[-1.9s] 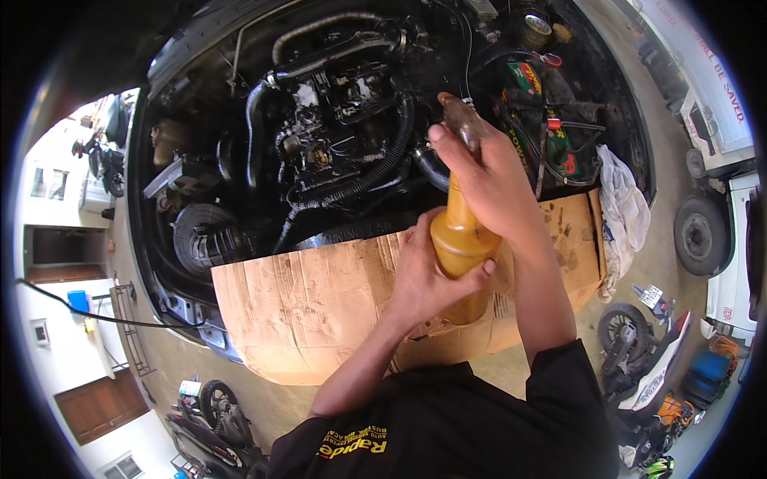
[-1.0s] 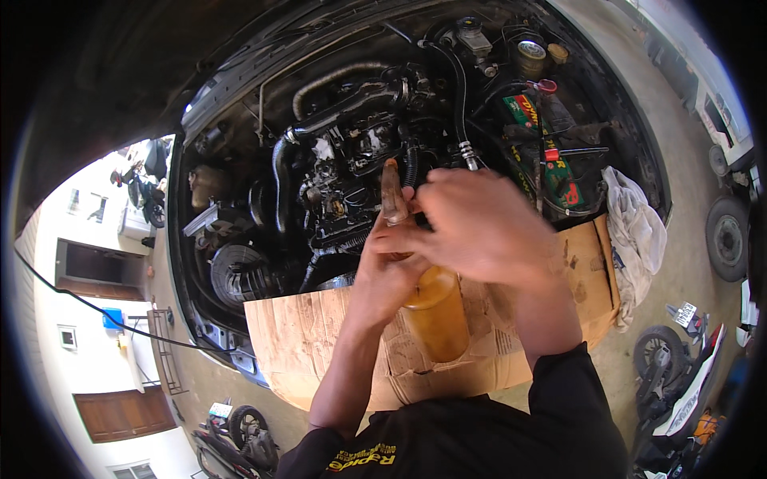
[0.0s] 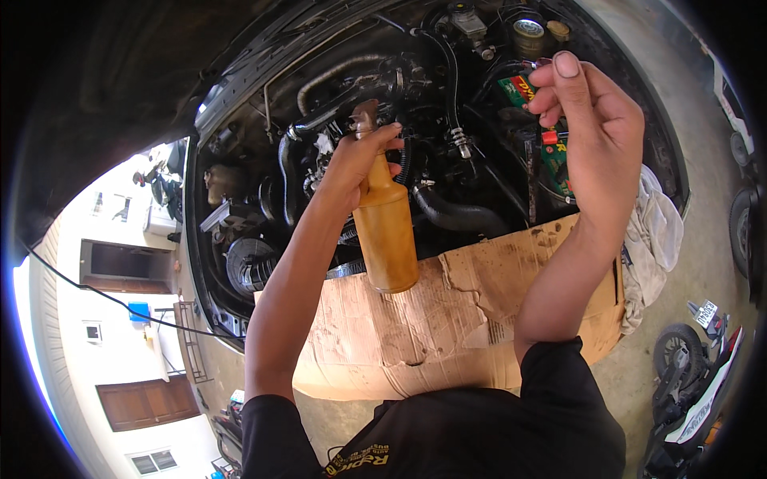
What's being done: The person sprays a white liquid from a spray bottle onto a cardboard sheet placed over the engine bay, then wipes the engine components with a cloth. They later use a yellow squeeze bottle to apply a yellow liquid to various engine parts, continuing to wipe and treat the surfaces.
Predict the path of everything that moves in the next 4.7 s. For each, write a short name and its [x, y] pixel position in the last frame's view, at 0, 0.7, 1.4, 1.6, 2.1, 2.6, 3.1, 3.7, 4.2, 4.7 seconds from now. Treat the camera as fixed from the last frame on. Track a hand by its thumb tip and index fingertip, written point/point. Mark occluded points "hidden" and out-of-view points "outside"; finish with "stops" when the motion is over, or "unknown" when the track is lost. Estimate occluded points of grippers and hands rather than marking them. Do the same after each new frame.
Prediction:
yellow spray bottle: [381, 211] [360, 219] [362, 219] [361, 221] [359, 221] [365, 217] [360, 221] [333, 209] [272, 171] [288, 159]
left hand: [398, 126]/[392, 139] [351, 137]/[349, 144] [347, 139]/[341, 145] [345, 141]/[339, 147] [341, 141]/[338, 149] [353, 136]/[348, 144] [337, 144]/[335, 153] [312, 133]/[309, 136] [274, 99]/[271, 100] [296, 87]/[292, 93]
right hand: [550, 52]/[531, 76] [517, 54]/[507, 78] [482, 63]/[483, 81] [473, 66]/[476, 82] [470, 66]/[474, 82] [478, 64]/[478, 81] [472, 66]/[473, 81] [478, 64]/[480, 81] [479, 62]/[488, 87] [480, 60]/[489, 85]

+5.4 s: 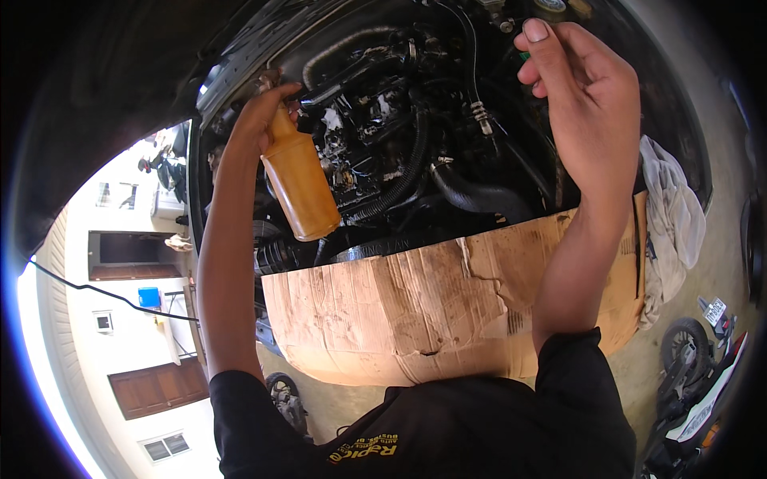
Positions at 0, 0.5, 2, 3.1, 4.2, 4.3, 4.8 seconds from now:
yellow spray bottle: [292, 164] [317, 169] [338, 173] [242, 383] [175, 339] [169, 328] [152, 285]
left hand: [301, 83]/[291, 82] [335, 80]/[327, 85] [363, 91]/[356, 95] [237, 385]/[233, 368] [206, 356]/[189, 318] [206, 339]/[189, 307] [184, 291]/[169, 265]
right hand: [522, 28]/[518, 44] [526, 29]/[520, 41] [539, 29]/[533, 44] [299, 392]/[269, 370] [178, 342]/[169, 330] [171, 329]/[162, 318] [143, 275]/[139, 264]

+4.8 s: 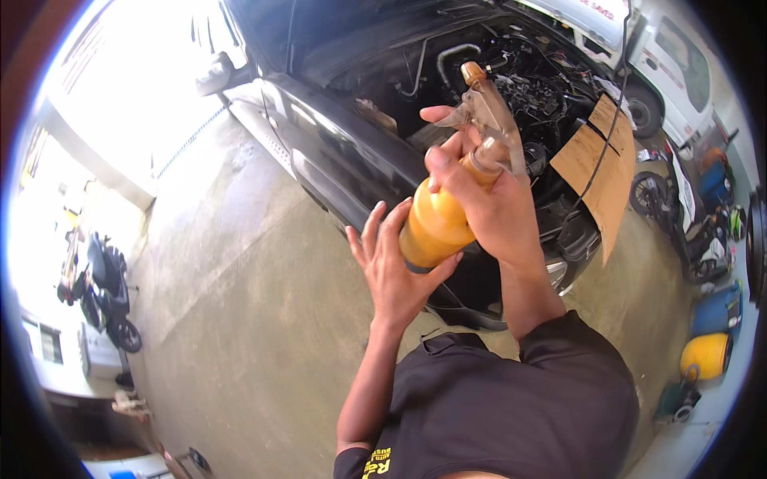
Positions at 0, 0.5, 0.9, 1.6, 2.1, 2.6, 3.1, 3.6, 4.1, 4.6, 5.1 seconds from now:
yellow spray bottle: [448, 204] [524, 146] [533, 172] [523, 169] [523, 167] [487, 122] [466, 131] [463, 140] [458, 135] [453, 125] [464, 123]
left hand: [457, 254]/[407, 199] [311, 295]/[307, 297] [302, 278]/[302, 287] [291, 234]/[290, 238] [341, 91]/[365, 85] [397, 85]/[404, 84] [398, 87]/[405, 86] [398, 90]/[404, 89] [396, 92]/[404, 91] [397, 95]/[403, 95] [396, 98]/[402, 99]
right hand: [434, 156]/[446, 105] [518, 80]/[527, 92] [524, 112]/[533, 127] [511, 113]/[524, 122] [518, 111]/[527, 115] [475, 67]/[482, 80] [454, 73]/[463, 90] [449, 87]/[463, 98] [443, 84]/[456, 92] [445, 74]/[459, 83] [464, 68]/[475, 74]

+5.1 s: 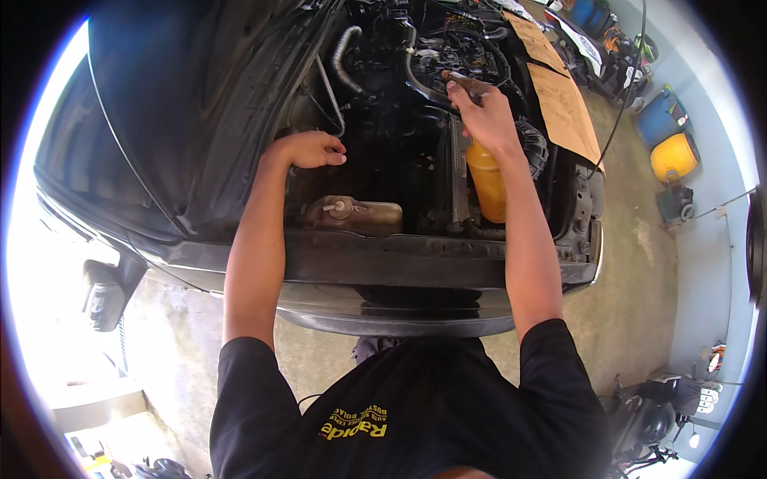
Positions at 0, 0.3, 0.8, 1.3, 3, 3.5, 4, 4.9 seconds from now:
yellow spray bottle: [484, 163] [474, 168] [473, 174] [478, 171] [493, 146] [517, 168] [524, 174] [518, 176]
right hand: [446, 85]/[449, 82] [428, 100]/[431, 96] [421, 108]/[430, 101] [426, 108]/[435, 99] [440, 77]/[448, 76] [479, 92]/[487, 95] [505, 93]/[505, 92] [510, 98]/[510, 93]

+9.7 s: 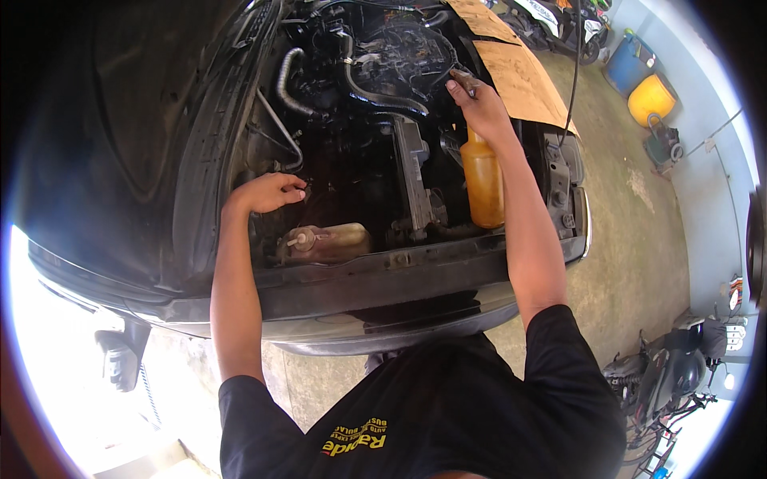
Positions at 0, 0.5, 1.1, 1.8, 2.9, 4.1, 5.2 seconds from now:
right hand: [448, 81]/[452, 72] [447, 83]/[449, 79] [449, 84]/[449, 75] [444, 84]/[443, 78] [437, 84]/[436, 82] [432, 87]/[432, 95] [428, 85]/[423, 83]

